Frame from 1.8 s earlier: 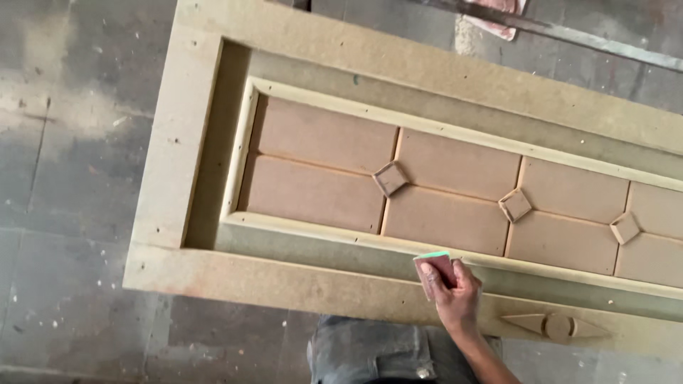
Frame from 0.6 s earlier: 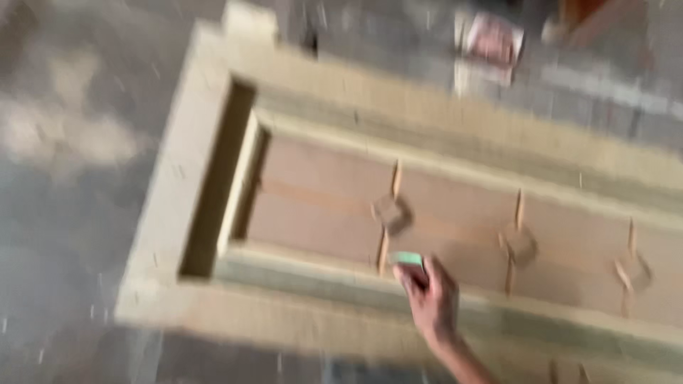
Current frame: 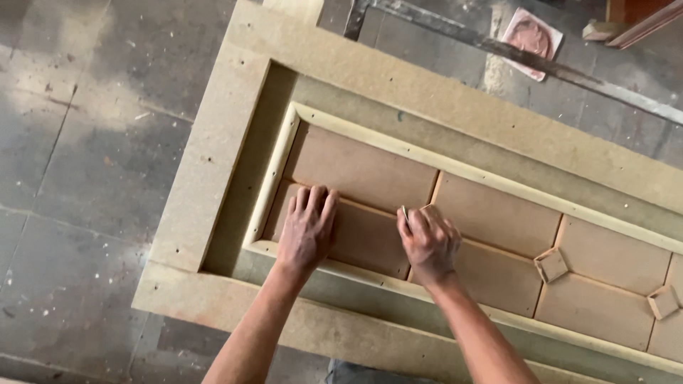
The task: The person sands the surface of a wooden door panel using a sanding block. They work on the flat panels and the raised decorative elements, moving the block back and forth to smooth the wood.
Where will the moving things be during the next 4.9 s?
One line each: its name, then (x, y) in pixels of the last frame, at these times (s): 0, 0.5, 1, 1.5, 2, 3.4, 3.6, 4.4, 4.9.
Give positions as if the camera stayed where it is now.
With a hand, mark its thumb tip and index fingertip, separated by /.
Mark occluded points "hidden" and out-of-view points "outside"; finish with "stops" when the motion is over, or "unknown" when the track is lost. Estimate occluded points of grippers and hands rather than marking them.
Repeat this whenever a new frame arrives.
small maroon and green sanding block: (407, 217) (418, 223) (433, 237) (428, 225) (450, 211) (401, 234) (405, 234) (428, 234) (419, 235)
left hand: (332, 217)/(333, 191) (328, 213)/(326, 187) (321, 217)/(322, 185) (321, 214)/(318, 184) (320, 217)/(314, 189) stops
right hand: (402, 215)/(415, 228) (407, 223)/(422, 231) (408, 231)/(426, 227) (404, 220)/(419, 222) (437, 217)/(447, 203) (407, 237)/(391, 226) (411, 236)/(394, 225) (430, 244)/(432, 224) (422, 238)/(422, 208)

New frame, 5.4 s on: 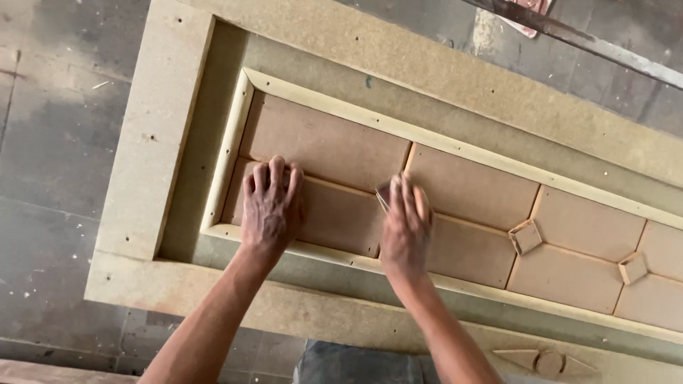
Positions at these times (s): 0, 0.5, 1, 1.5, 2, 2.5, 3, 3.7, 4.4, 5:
small maroon and green sanding block: (387, 195) (411, 190) (439, 209) (396, 223) (395, 211) (387, 217) (510, 232) (492, 217) (480, 207) (490, 221)
left hand: (299, 196)/(296, 165) (297, 196)/(293, 169) (293, 197)/(291, 170) (293, 199)/(286, 173) (290, 198)/(286, 172) (291, 193)/(287, 173) (293, 195)/(293, 171) (341, 215)/(350, 187) (342, 209)/(350, 181) (342, 204)/(352, 177)
right hand: (396, 212)/(401, 183) (417, 192)/(420, 174) (429, 214)/(427, 209) (381, 230)/(379, 236) (391, 238)/(401, 209) (399, 236)/(401, 208) (512, 257)/(514, 232) (499, 238)/(491, 214) (492, 236)/(493, 207) (474, 244)/(501, 221)

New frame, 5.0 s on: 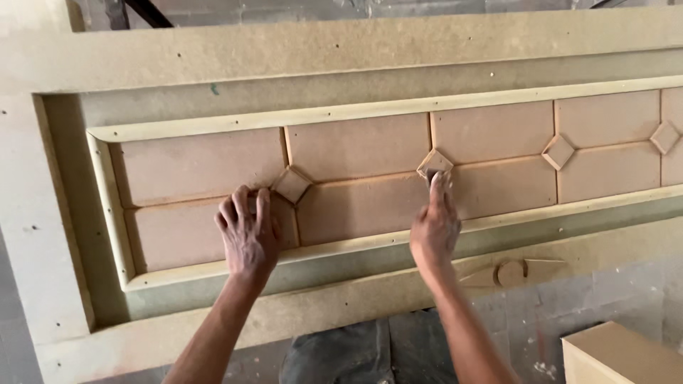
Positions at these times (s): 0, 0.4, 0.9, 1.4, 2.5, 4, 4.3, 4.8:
small maroon and green sanding block: (434, 177) (458, 178) (445, 187) (429, 169) (539, 157) (522, 141) (515, 158) (520, 167)
left hand: (270, 221)/(264, 193) (270, 220)/(262, 197) (270, 223)/(260, 196) (274, 219)/(267, 193) (458, 198)/(461, 168) (442, 188)/(444, 161) stops
right hand: (430, 206)/(442, 174) (468, 190)/(477, 160) (429, 185)/(455, 174) (419, 175)/(442, 169) (522, 163)/(552, 156) (533, 137)/(523, 133) (530, 158)/(509, 155) (531, 157)/(507, 160)

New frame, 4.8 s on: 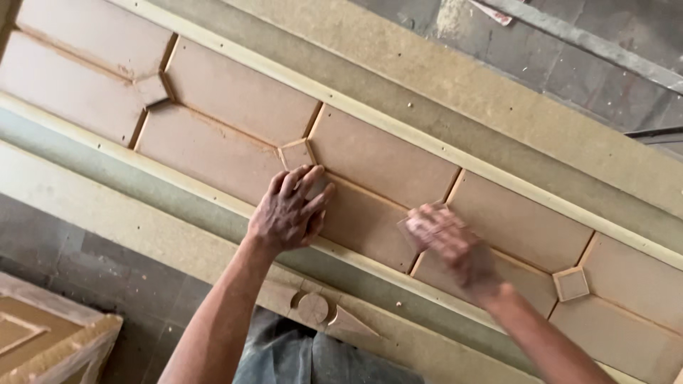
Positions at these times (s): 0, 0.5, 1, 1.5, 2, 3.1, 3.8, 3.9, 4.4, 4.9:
small maroon and green sanding block: (418, 229) (453, 207) (437, 212) (429, 214) (466, 203) (433, 201) (423, 179) (423, 187) (412, 218) (423, 216)
left hand: (319, 207)/(331, 179) (317, 203)/(328, 176) (316, 200)/(326, 173) (312, 200)/(325, 172) (310, 200)/(321, 172) (315, 188)/(327, 160) stops
right hand: (434, 226)/(409, 216) (466, 219)/(447, 201) (420, 216)/(450, 212) (406, 208)/(426, 198) (452, 195)/(475, 206) (430, 216)/(447, 188) (418, 198)/(437, 172) (423, 211)/(438, 178) (412, 242)/(434, 205) (420, 248)/(433, 218)

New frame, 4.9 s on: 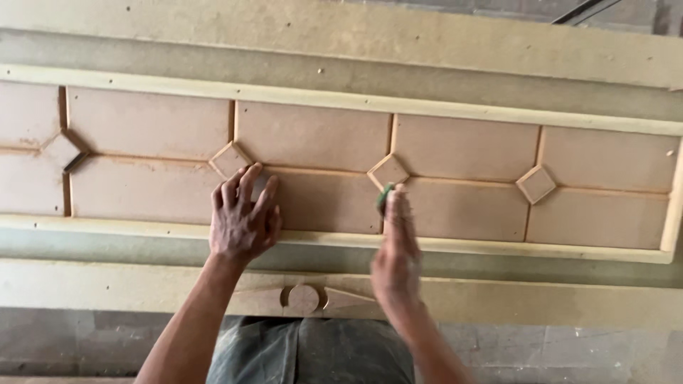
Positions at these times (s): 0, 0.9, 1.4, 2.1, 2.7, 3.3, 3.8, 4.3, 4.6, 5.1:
small maroon and green sanding block: (387, 199) (539, 166) (524, 143) (563, 160) (545, 154) (517, 172) (519, 183) (551, 187) (546, 227) (452, 256)
left hand: (273, 207)/(273, 177) (441, 174)/(441, 144) (434, 171)/(435, 143) (437, 168)/(438, 139) (436, 167)/(438, 139) (433, 166)/(435, 137) (429, 167)/(432, 138) (427, 163)/(429, 135) (427, 162)/(429, 135) (468, 242)/(479, 201)
right hand: (397, 230)/(395, 199) (546, 183)/(550, 148) (525, 167)/(527, 140) (558, 196)/(571, 157) (516, 180)/(561, 147) (519, 200)/(522, 164) (521, 205)/(523, 169) (553, 219)/(563, 185) (539, 244)/(565, 224) (461, 273)/(458, 256)

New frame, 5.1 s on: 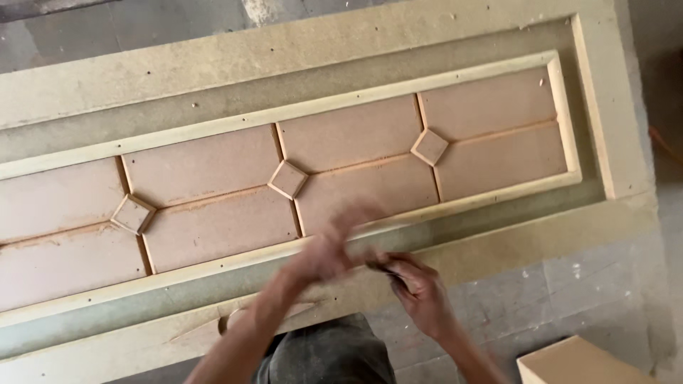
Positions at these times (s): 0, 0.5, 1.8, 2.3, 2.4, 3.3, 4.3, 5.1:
small maroon and green sanding block: (381, 267) (406, 219) (497, 192) (358, 220) (391, 217) (318, 235) (287, 234) (245, 254)
left hand: (377, 253)/(379, 211) (387, 230)/(433, 222) (478, 205)/(513, 195) (364, 235)/(396, 219) (382, 233)/(412, 211) (327, 267)/(341, 239) (291, 268)/(301, 248) (55, 321)/(31, 305)
right hand: (394, 280)/(385, 266) (513, 198)/(522, 175) (555, 194)/(576, 184) (559, 188)/(569, 181) (565, 185)/(572, 178) (560, 191)/(570, 182) (416, 162)/(434, 146) (267, 258)/(239, 253)

